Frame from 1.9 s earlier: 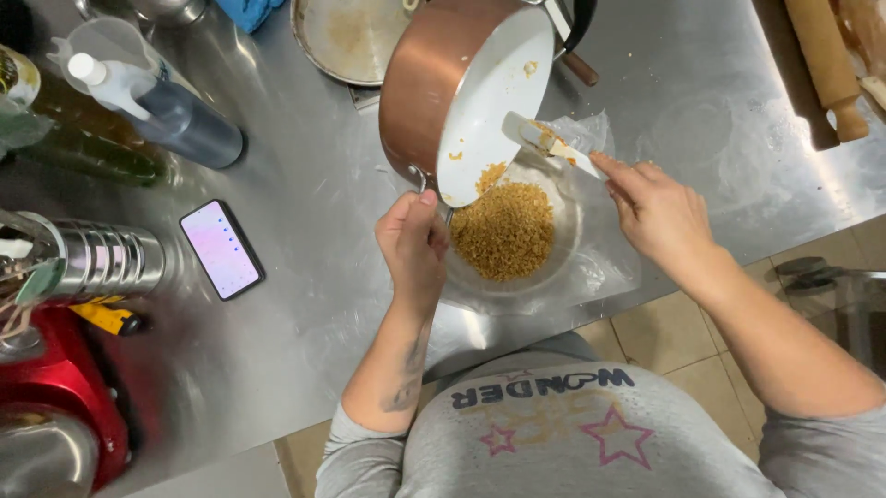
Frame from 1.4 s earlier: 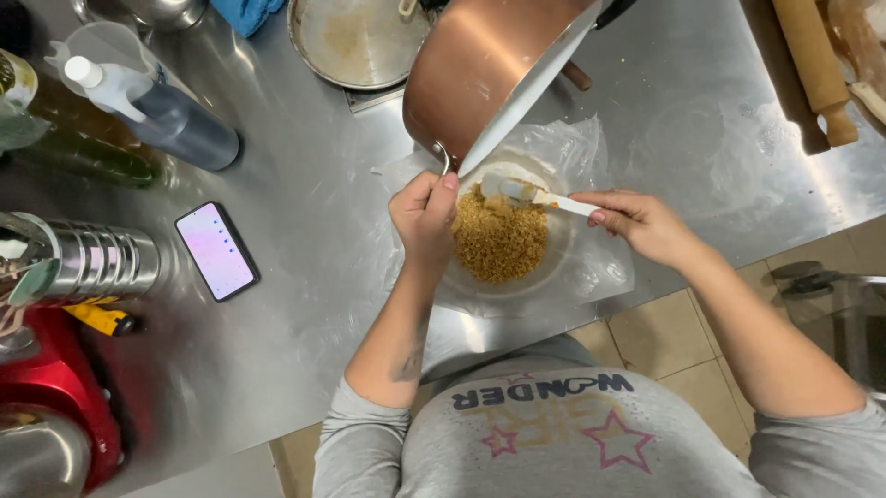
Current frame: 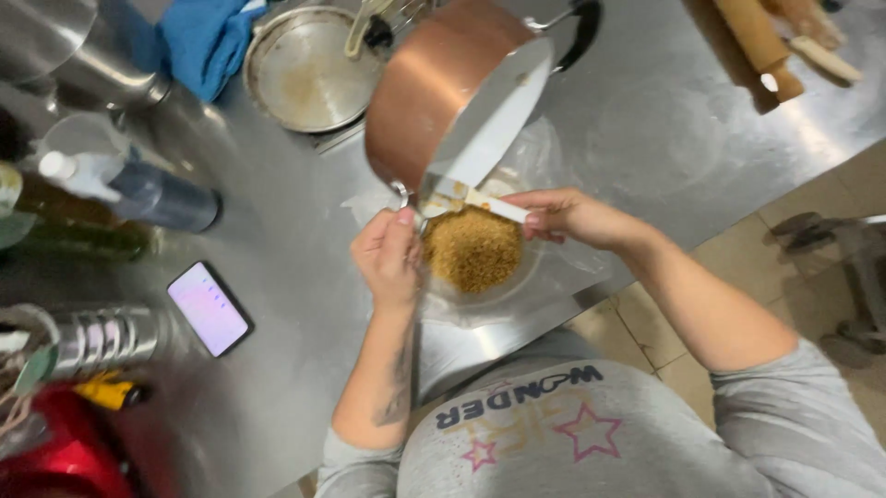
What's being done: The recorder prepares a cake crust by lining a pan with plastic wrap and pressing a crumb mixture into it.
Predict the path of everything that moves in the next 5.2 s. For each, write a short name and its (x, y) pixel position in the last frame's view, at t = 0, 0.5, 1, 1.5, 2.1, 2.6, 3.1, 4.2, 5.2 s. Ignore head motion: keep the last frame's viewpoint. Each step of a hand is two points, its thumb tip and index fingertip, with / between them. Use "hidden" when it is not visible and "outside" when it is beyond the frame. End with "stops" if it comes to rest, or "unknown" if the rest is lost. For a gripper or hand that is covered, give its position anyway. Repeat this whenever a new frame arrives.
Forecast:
copper pot with white interior: (460, 100) (454, 112) (551, 117) (639, 69) (617, 20) (590, 95) stops
white spatula: (478, 201) (516, 237) (593, 171) (636, 102) (645, 58) (666, 55) stops
left hand: (406, 213)/(414, 247) (368, 214)/(373, 252) (438, 194)/(437, 231) (513, 131)/(516, 160) (494, 97)/(508, 113) (499, 101)/(474, 105) (379, 221)/(343, 207) (466, 329)/(450, 273) (478, 296)/(451, 236)
right hand: (530, 221)/(505, 199) (557, 250)/(537, 233) (618, 225)/(606, 185) (642, 156)/(635, 124) (641, 70)/(627, 72) (693, 63)/(700, 31) (570, 190)/(556, 152) (482, 313)/(471, 265) (452, 281)/(448, 220)

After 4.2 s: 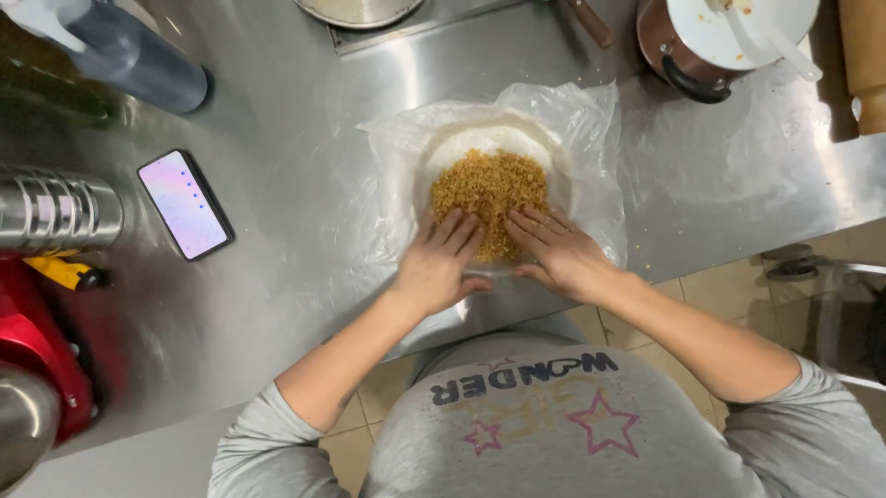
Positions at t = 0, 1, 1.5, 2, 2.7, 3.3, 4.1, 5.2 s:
round cake pan lined with plastic wrap: (494, 191) (494, 191) (494, 191) (494, 191) (494, 191) (494, 191) (494, 191) (455, 206)
left hand: (494, 289)/(484, 229) (510, 257)/(488, 188) (514, 243)/(496, 171) (492, 248)/(495, 230) (484, 261)/(467, 244) (488, 243)/(470, 227) (508, 208)/(483, 190) (386, 185)/(373, 182)
right hand: (513, 275)/(506, 223) (484, 237)/(488, 171) (488, 218)/(504, 152) (512, 229)/(526, 214) (504, 263)/(514, 247) (497, 237)/(520, 224) (501, 187)/(503, 185) (420, 173)/(440, 167)

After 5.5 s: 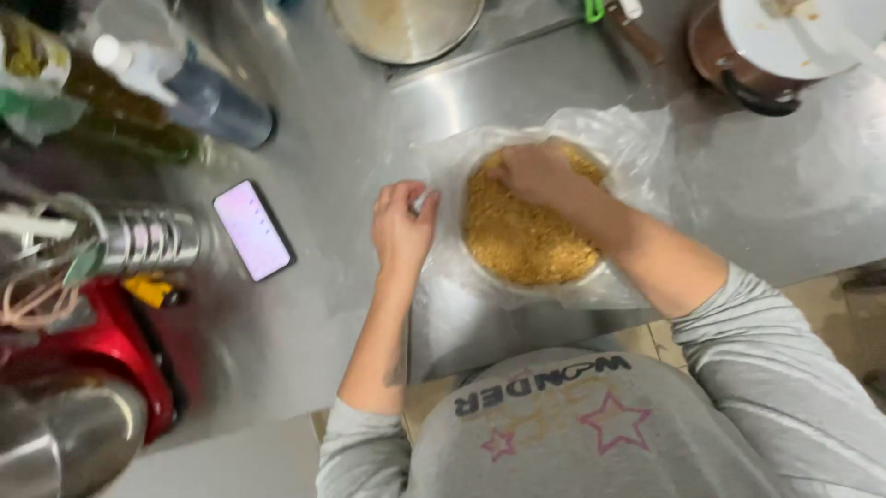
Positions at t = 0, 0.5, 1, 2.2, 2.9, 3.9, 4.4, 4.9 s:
round cake pan lined with plastic wrap: (537, 212) (533, 210) (544, 189) (542, 187) (538, 208) (532, 213) (526, 223) (520, 218)
left hand: (435, 200)/(419, 194) (470, 214)/(432, 199) (456, 204)/(455, 205) (458, 207)/(456, 211) (504, 283)/(510, 269) (497, 287)/(504, 285) (499, 319)/(507, 289) (535, 309)/(539, 291)
right hand: (489, 176)/(513, 178) (472, 183)/(487, 178) (469, 245)/(476, 175) (470, 287)/(465, 218) (523, 322)/(512, 277) (532, 305)/(531, 289) (541, 299)/(539, 283) (559, 286)/(552, 281)

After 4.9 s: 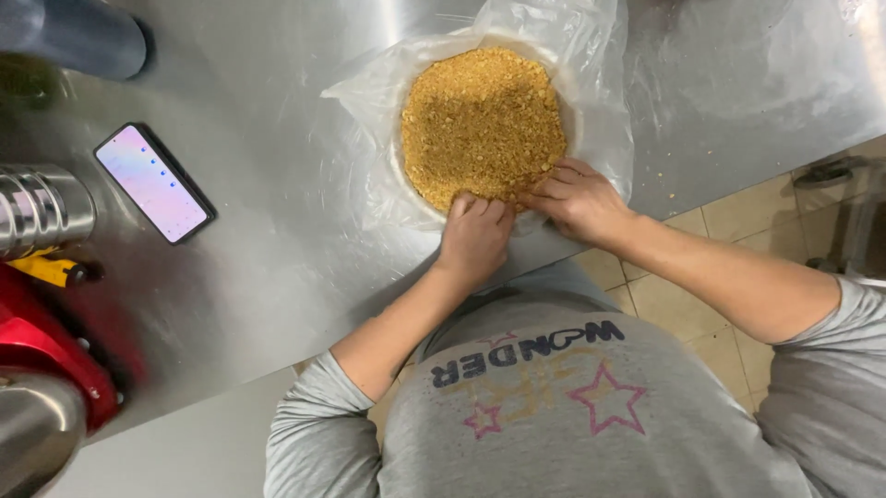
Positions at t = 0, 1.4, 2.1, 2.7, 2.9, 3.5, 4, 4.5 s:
round cake pan lined with plastic wrap: (485, 130) (467, 158) (467, 162) (463, 162) (463, 165) (473, 137) (467, 130) (470, 129)
left hand: (507, 231)/(510, 212) (530, 196)/(539, 144) (532, 233)/(535, 168) (552, 250)/(540, 168) (545, 260)/(524, 174) (534, 225)/(526, 197) (519, 228)/(507, 202) (520, 228)/(507, 198)
right hand: (533, 204)/(525, 199) (571, 168)/(565, 140) (567, 175)/(562, 145) (559, 176)/(555, 146) (573, 182)/(562, 156) (548, 207)/(539, 186) (536, 210)/(526, 195) (530, 210)/(524, 197)

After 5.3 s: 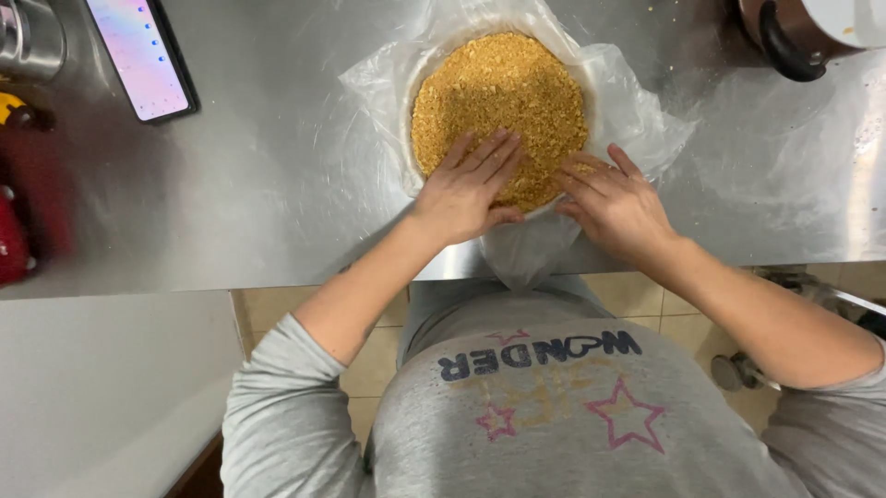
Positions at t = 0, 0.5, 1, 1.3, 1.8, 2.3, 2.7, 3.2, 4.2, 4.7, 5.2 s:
round cake pan lined with plastic wrap: (498, 122) (506, 121) (503, 112) (503, 129) (504, 125) (499, 129) (502, 117) (502, 120) (530, 112) (527, 114) (526, 118)
left hand: (526, 222)/(524, 155) (540, 245)/(553, 168) (560, 223)/(572, 147) (547, 200)/(551, 121) (562, 185)/(563, 111) (568, 173)/(565, 102) (400, 113)/(383, 78) (437, 54)/(415, 33) (448, 66)/(449, 58) (444, 68)/(447, 62) (433, 75)/(445, 59)
right hand: (550, 207)/(554, 178) (552, 224)/(560, 173) (607, 166)/(608, 133) (616, 124)/(617, 96) (623, 114)/(624, 84) (616, 97)/(618, 70) (480, 160)/(485, 104) (443, 146)/(456, 72) (433, 173)/(451, 88) (439, 159)/(462, 75) (461, 143)/(484, 62)

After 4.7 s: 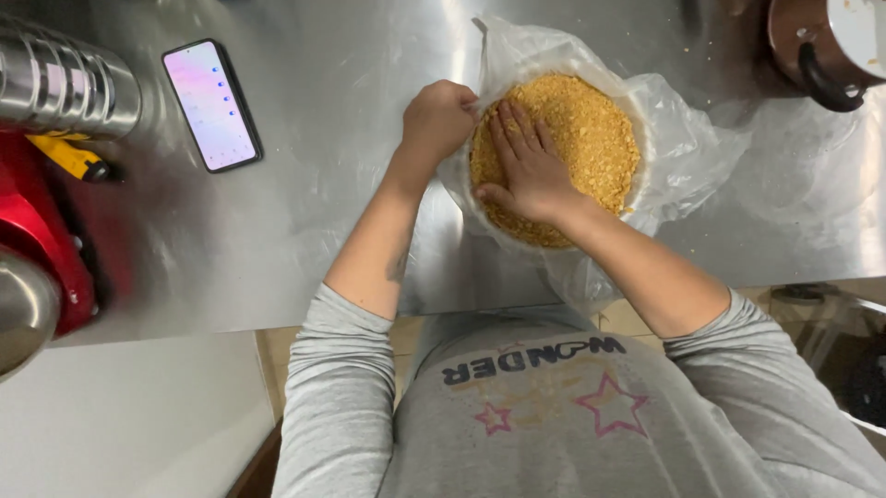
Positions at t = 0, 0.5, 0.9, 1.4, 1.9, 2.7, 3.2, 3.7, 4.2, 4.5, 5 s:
round cake pan lined with plastic wrap: (556, 159) (556, 162) (558, 155) (555, 151) (564, 150) (573, 170) stops
left hand: (476, 118)/(479, 111) (466, 123)/(476, 109) (474, 114)/(493, 93) (458, 120)/(488, 103) (474, 111)/(465, 92) (444, 148)/(445, 131) (431, 155)/(432, 134) (418, 170)/(423, 151) (506, 191)/(517, 157) (501, 207)/(528, 153) (531, 206)/(541, 154)
right hand: (473, 198)/(492, 122) (492, 183)/(513, 110) (501, 159)/(525, 89) (518, 159)/(542, 89) (516, 165)/(543, 95) (498, 210)/(491, 156) (500, 189)/(499, 138) (493, 180)/(502, 127) (506, 180)/(513, 130) (537, 186)/(538, 139) (546, 200)/(554, 138)

